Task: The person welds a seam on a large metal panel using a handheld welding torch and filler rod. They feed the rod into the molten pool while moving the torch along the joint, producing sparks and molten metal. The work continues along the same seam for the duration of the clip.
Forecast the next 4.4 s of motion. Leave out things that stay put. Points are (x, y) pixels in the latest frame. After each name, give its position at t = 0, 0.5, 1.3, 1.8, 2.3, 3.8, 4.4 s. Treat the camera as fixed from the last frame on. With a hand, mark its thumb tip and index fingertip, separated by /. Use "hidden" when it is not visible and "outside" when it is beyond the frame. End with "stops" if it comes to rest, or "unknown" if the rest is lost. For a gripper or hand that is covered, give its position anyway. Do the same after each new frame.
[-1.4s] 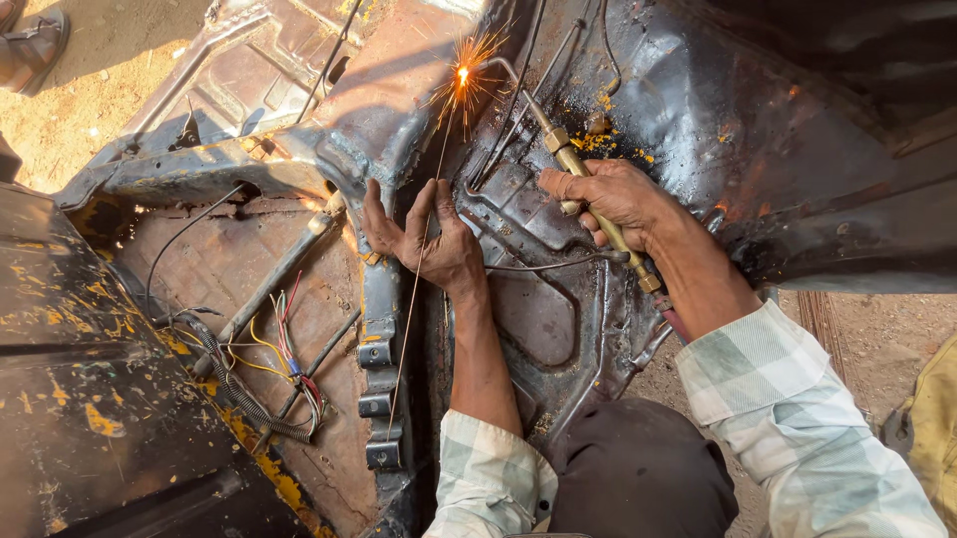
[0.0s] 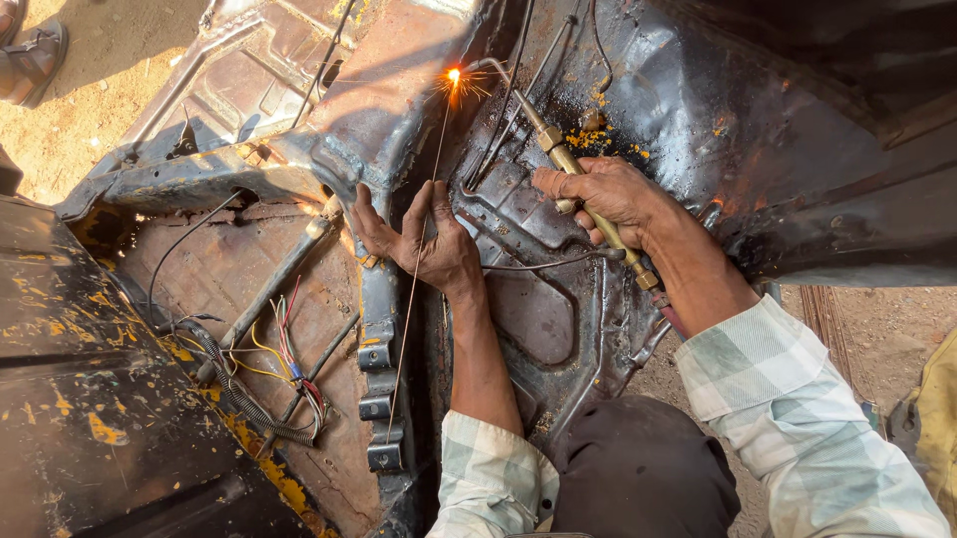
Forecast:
thin metal filler rod: (417, 266) (419, 262) (419, 262) (418, 263) (419, 263) (382, 264) (382, 260)
left hand: (440, 187)/(430, 188) (440, 188)/(431, 187) (442, 186)/(431, 185) (441, 186)/(431, 184) (441, 186)/(431, 185) (415, 202)/(403, 202) (413, 200)/(401, 201)

